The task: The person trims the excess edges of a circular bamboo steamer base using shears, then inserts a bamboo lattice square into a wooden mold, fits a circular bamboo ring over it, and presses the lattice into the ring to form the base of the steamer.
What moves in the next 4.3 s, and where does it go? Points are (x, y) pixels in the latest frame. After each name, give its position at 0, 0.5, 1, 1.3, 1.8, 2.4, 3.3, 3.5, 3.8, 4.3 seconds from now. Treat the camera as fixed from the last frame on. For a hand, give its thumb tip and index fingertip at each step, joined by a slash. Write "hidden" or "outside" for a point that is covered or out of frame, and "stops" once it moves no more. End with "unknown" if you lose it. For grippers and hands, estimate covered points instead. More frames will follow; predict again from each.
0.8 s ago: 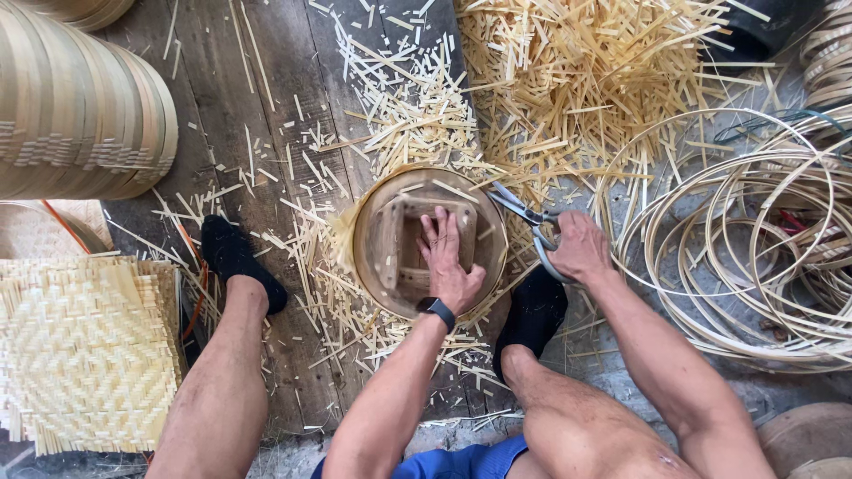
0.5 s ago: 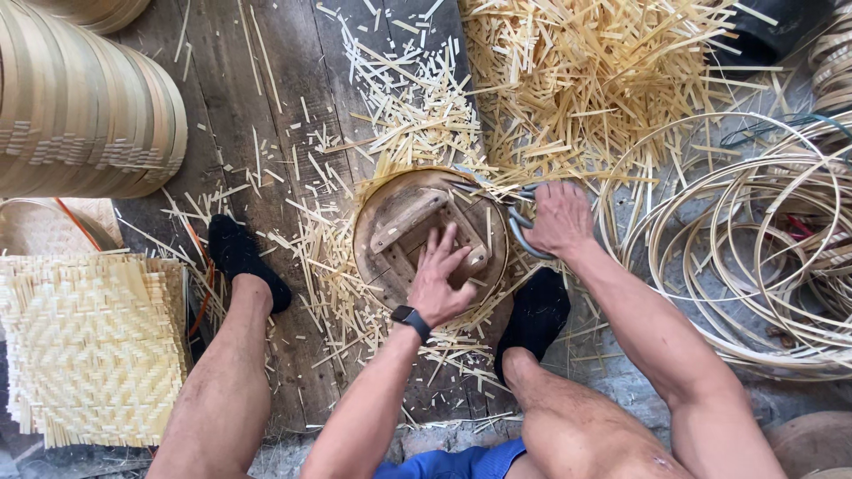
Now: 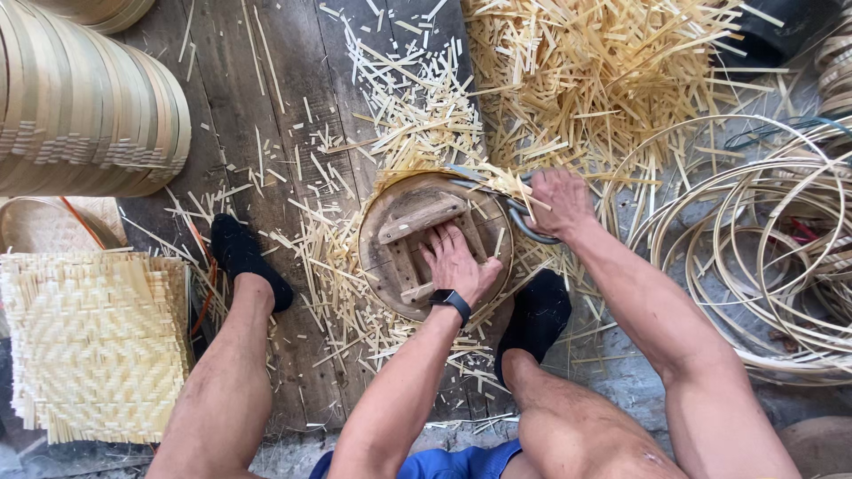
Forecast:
metal shears: (506, 196) (498, 195) (501, 188) (522, 191) (518, 191) (566, 162) (556, 171) stops
left hand: (493, 262)/(446, 223) (482, 283)/(449, 229) (468, 298)/(457, 237) (451, 303)/(460, 247) (437, 307)/(459, 261) (434, 211)/(428, 225) (393, 153)/(389, 182) (366, 220)/(363, 221) (368, 222)/(362, 224) (373, 277)/(372, 282)
right hand: (523, 202)/(546, 185) (525, 195)/(538, 192) (522, 191)/(543, 188) (530, 196)/(557, 183) (537, 201)/(557, 183) (559, 186)/(581, 194) (502, 245)/(514, 240) (502, 253)/(508, 249) stops

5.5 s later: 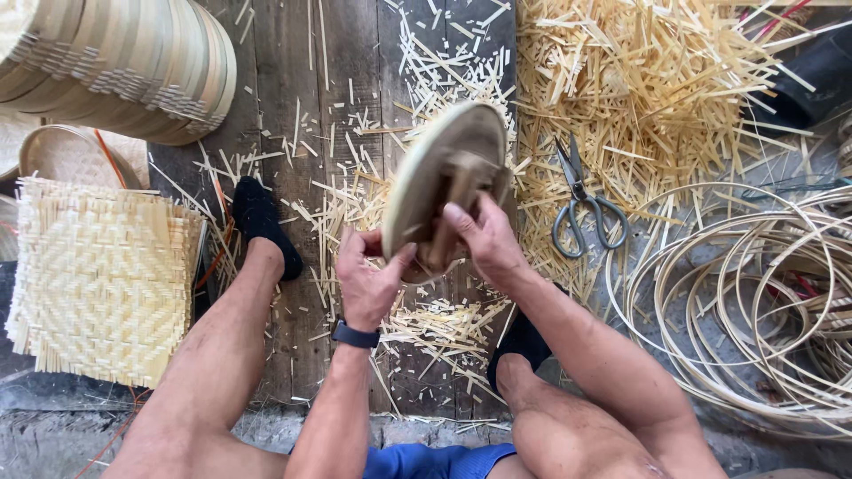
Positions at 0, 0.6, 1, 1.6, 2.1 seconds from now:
round wooden mold with square handle: (455, 193) (529, 274) (500, 251) (464, 222) (440, 203)
round woven bamboo steamer base: (439, 184) (391, 173) (409, 200) (427, 206) outside
left hand: (406, 244)/(383, 237) (298, 190)/(319, 184) (317, 157)/(330, 169) (507, 262)/(505, 227) (187, 84)/(194, 81)
right hand: (453, 213)/(455, 187) (597, 279)/(575, 237) (529, 245)/(491, 247) (512, 277)/(517, 283) (523, 278)/(527, 284)

